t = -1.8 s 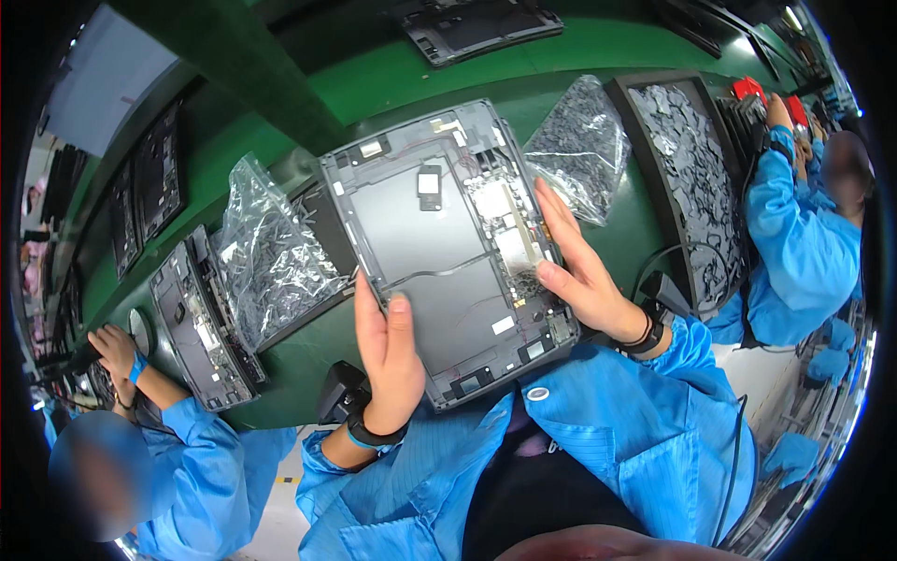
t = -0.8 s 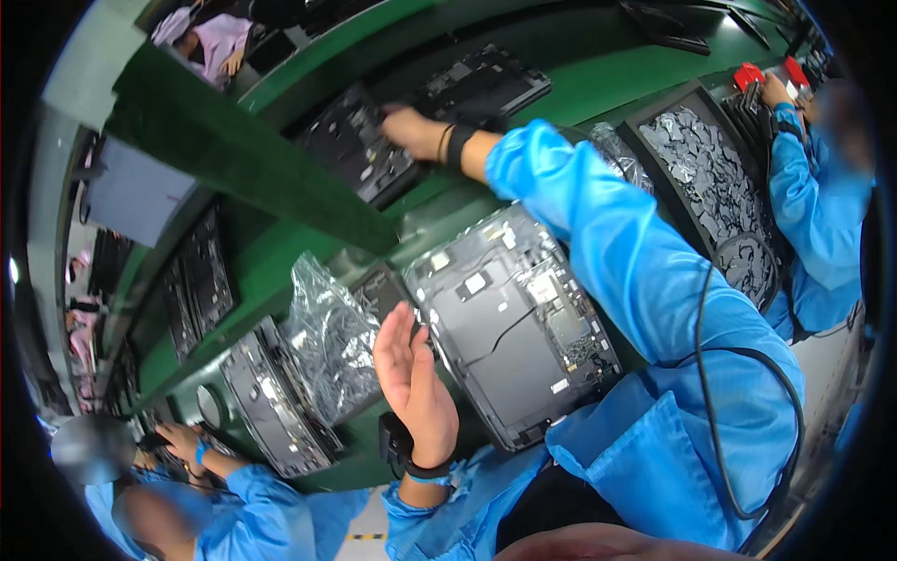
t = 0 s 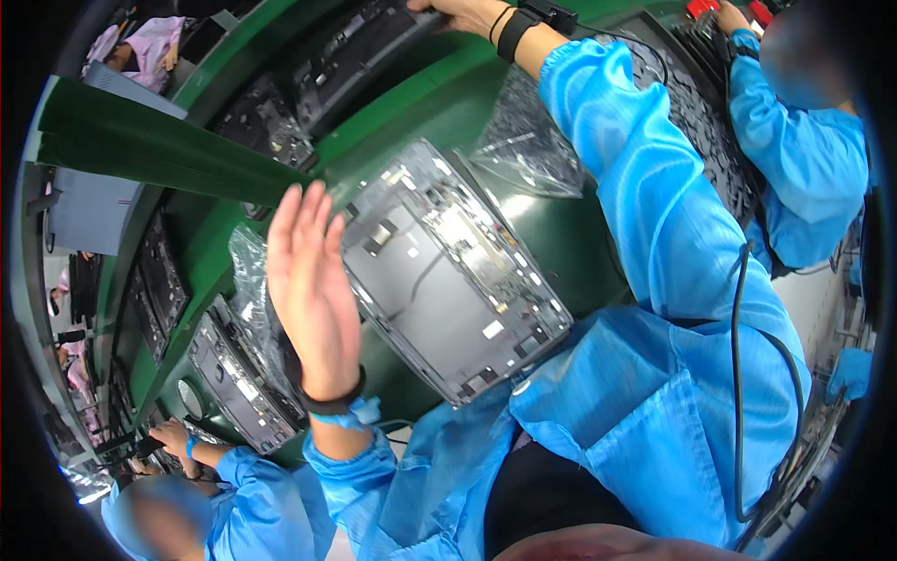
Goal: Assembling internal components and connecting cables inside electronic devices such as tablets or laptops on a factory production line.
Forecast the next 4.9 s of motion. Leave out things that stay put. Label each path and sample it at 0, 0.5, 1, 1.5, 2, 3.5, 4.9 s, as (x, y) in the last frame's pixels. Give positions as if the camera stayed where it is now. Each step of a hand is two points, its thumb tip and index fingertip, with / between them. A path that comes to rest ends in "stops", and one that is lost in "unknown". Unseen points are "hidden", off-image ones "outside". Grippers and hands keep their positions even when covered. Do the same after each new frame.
open grey tablet chassis: (357, 56) (466, 179) (431, 289) (412, 295) (434, 289) (421, 286) (420, 301)
small dark plastic clip: hidden hidden hidden (551, 169) (417, 156) (423, 145) hidden
small thin metal bracket: hidden hidden hidden hidden hidden (285, 252) (371, 212)
left hand: (313, 225)/(299, 187) (320, 192)/(352, 173) (370, 335)/(357, 308) (407, 216)/(389, 175) (444, 293)/(440, 244) (288, 261)/(284, 254) (362, 232)/(340, 192)
right hand: (405, 4)/(408, 6) (584, 118)/(550, 103) (556, 193)/(555, 184) (553, 175)/(553, 171) (419, 155)/(415, 150) (426, 149)/(438, 139) (385, 217)/(369, 201)

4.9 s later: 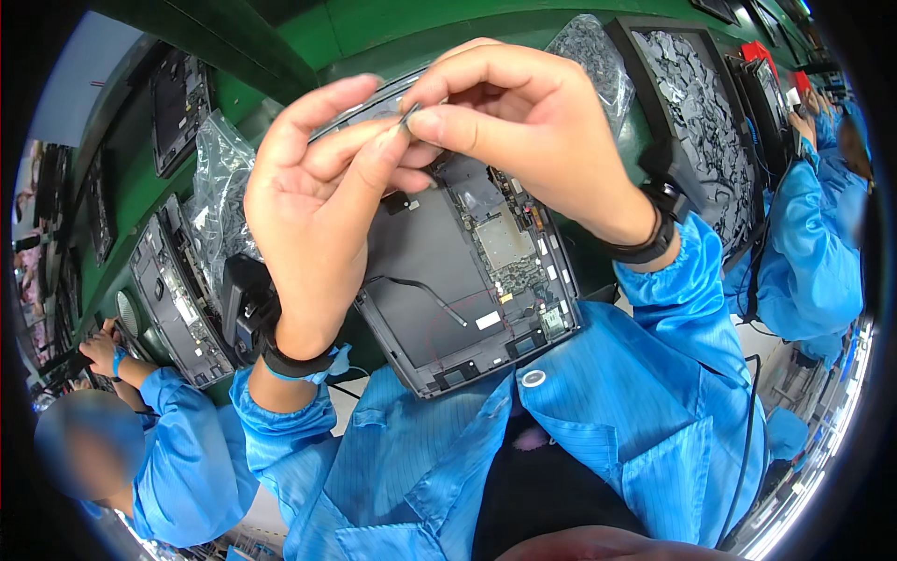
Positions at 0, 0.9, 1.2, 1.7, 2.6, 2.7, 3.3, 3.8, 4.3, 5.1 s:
open grey tablet chassis: (442, 245) (435, 233) (437, 236) (434, 231) (437, 228) (434, 233) (436, 224) (439, 232) (415, 229) outside
flat grey cover plate: (466, 187) (466, 187) (466, 187) (466, 187) (466, 187) (463, 178) (439, 96) (440, 101) (426, 109) hidden
small thin metal bracket: (408, 118) (422, 72) (417, 83) (417, 76) hidden hidden hidden hidden hidden hidden
left hand: (390, 139)/(370, 84) (402, 85)/(399, 77) (406, 88)/(400, 79) (405, 96)/(400, 85) (388, 86)/(386, 68) (386, 89)/(386, 74) (405, 88)/(399, 81) (403, 89)/(396, 87) (344, 302)/(320, 268) (338, 203)/(307, 135)
right hand: (424, 129)/(408, 104) (469, 91)/(466, 81) (449, 81)/(446, 73) (445, 77)/(439, 70) (505, 172)/(473, 151) (505, 198)/(475, 178) (488, 139)/(469, 109) (478, 157)/(478, 140) (517, 249)/(512, 192) outside

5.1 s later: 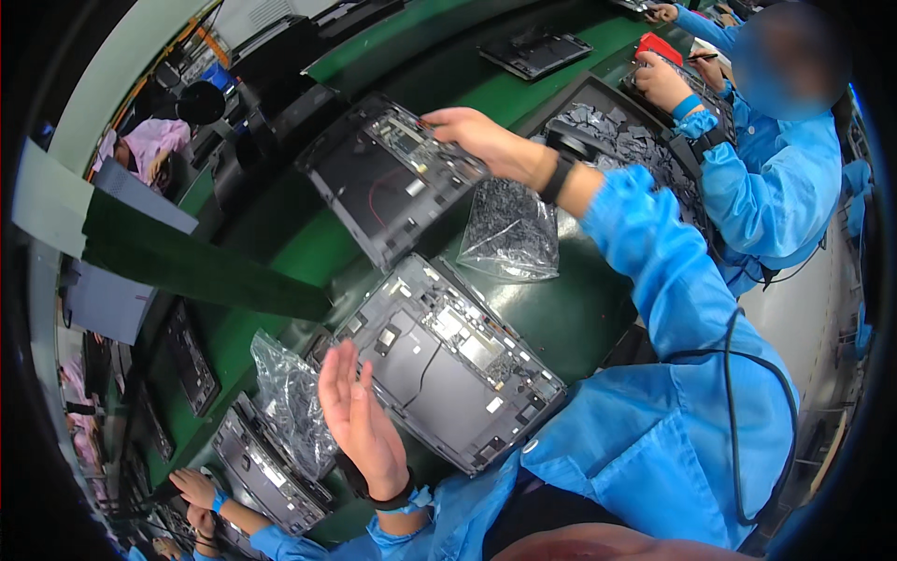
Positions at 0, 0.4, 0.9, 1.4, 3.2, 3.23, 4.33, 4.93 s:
open grey tablet chassis: (392, 178) (312, 245) stops
open grey tablet chassis: (535, 53) (535, 53) (519, 55) (479, 69) (422, 393) (422, 393) (407, 405) (407, 405)
small dark plastic clip: hidden hidden hidden hidden (534, 273) (538, 271) (408, 362) (389, 362)
left hand: (357, 386)/(327, 347) (336, 397)/(313, 371) (322, 385)/(295, 356) (372, 252)/(382, 234) (397, 338)/(383, 303) (392, 340)/(381, 308) (405, 373)/(410, 365) (376, 373)/(397, 366)
right hand: (430, 139)/(414, 130) (409, 93)/(410, 86) (516, 74)/(525, 75) (482, 81)/(490, 76) (531, 275)/(532, 270) (531, 274)/(531, 269) (420, 363)/(405, 362) (399, 363)/(380, 355)

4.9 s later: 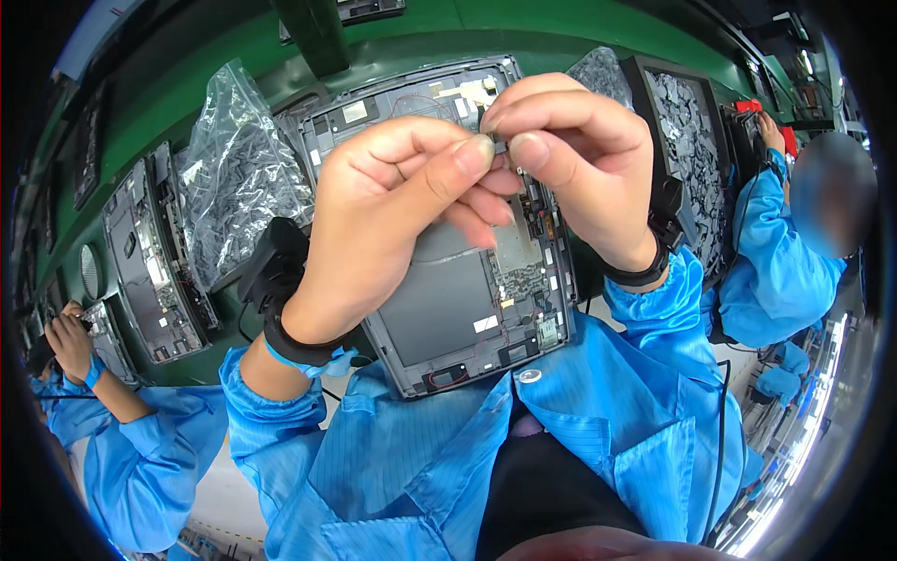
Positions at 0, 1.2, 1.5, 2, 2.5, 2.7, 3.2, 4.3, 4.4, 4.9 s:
open grey tablet chassis: (446, 231) (446, 231) (447, 205) (442, 217) (437, 222) (435, 232) (445, 221) (486, 219) (486, 219) (448, 224)
small dark plastic clip: (498, 142) (510, 61) (489, 81) (500, 71) hidden hidden hidden hidden hidden hidden
small thin metal bracket: hidden hidden hidden hidden hidden hidden (323, 161) (467, 81) (492, 80) (493, 54)
left hand: (470, 145)/(489, 156) (306, 213)/(305, 198) (312, 207)/(317, 182) (324, 207)/(330, 180) (326, 204)/(340, 171) (324, 195)/(334, 170) (311, 169)/(292, 157) (445, 107)/(441, 49) (439, 99)/(435, 38) (425, 77)/(422, 69)
right hand: (512, 152)/(498, 121) (528, 63)/(536, 55) (512, 77)/(517, 69) (506, 80)/(502, 67) (508, 78)/(501, 58) (513, 80)/(506, 60) (511, 71)/(508, 56) (507, 83)/(483, 65) (533, 57)/(506, 40) (526, 50)/(524, 47)

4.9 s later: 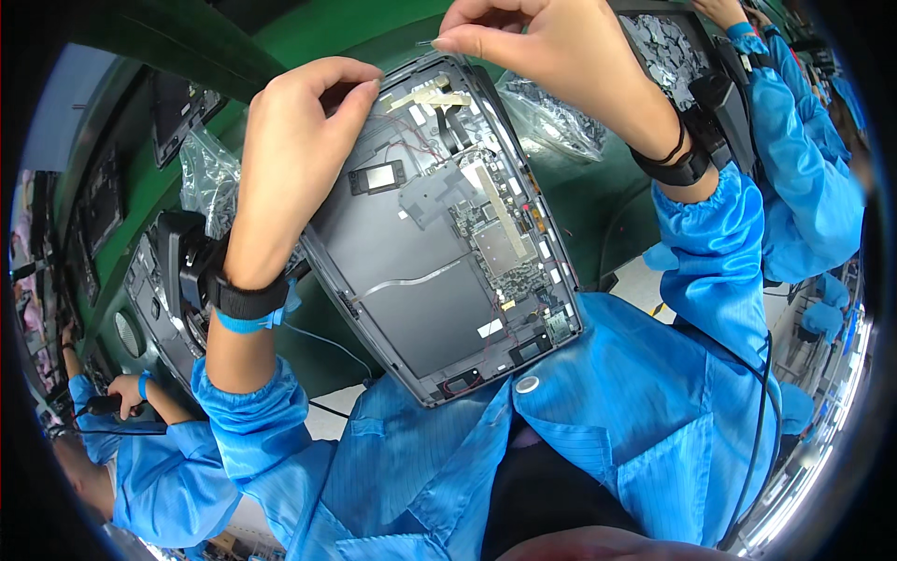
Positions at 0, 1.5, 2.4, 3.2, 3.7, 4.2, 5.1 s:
open grey tablet chassis: (428, 236) (432, 225) (425, 224) (428, 225) (428, 228) (400, 220) outside
flat grey cover plate: (433, 195) (433, 195) (433, 180) (431, 80) (428, 84) (429, 49) hidden
left hand: (368, 88)/(367, 78) (397, 81)/(384, 79) (404, 224)/(416, 167) (389, 78)/(385, 70) (343, 107)/(334, 60) (325, 345)/(303, 291) (275, 225)/(258, 185)
right hand: (460, 28)/(460, 24) (472, 25)/(473, 22) (488, 102)/(481, 86) (478, 128)/(477, 112) (490, 139)/(458, 109) (538, 261)/(527, 174) outside

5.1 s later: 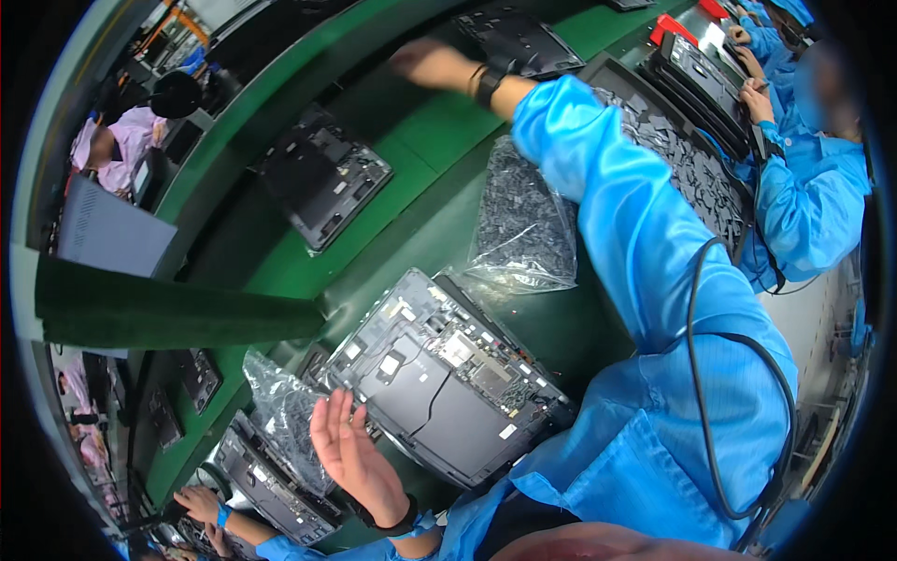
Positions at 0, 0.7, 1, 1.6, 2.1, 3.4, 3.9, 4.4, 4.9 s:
open grey tablet chassis: (521, 42) (476, 59) (468, 250) (472, 446) (485, 399) (484, 380) stops
small dark plastic clip: hidden hidden hidden hidden hidden hidden (569, 265) (515, 257) (439, 260)
small thin metal bracket: hidden hidden hidden hidden hidden (327, 401) (336, 439) (353, 345) (370, 327)
left hand: (342, 426)/(321, 398) (385, 392)/(371, 339) (399, 313)/(416, 264) (291, 413)/(319, 383) (329, 404)/(330, 388) (317, 407)/(312, 405) (337, 437)/(323, 418) (349, 355)/(345, 339) (371, 337)/(367, 320)
right hand: (401, 69)/(398, 56) (501, 44)/(495, 42) (499, 150)/(481, 128) (640, 326)/(578, 262) (544, 295)/(518, 260) (585, 243)/(579, 236) (579, 267)/(576, 258) (526, 266)/(516, 246) (440, 254)/(446, 247)

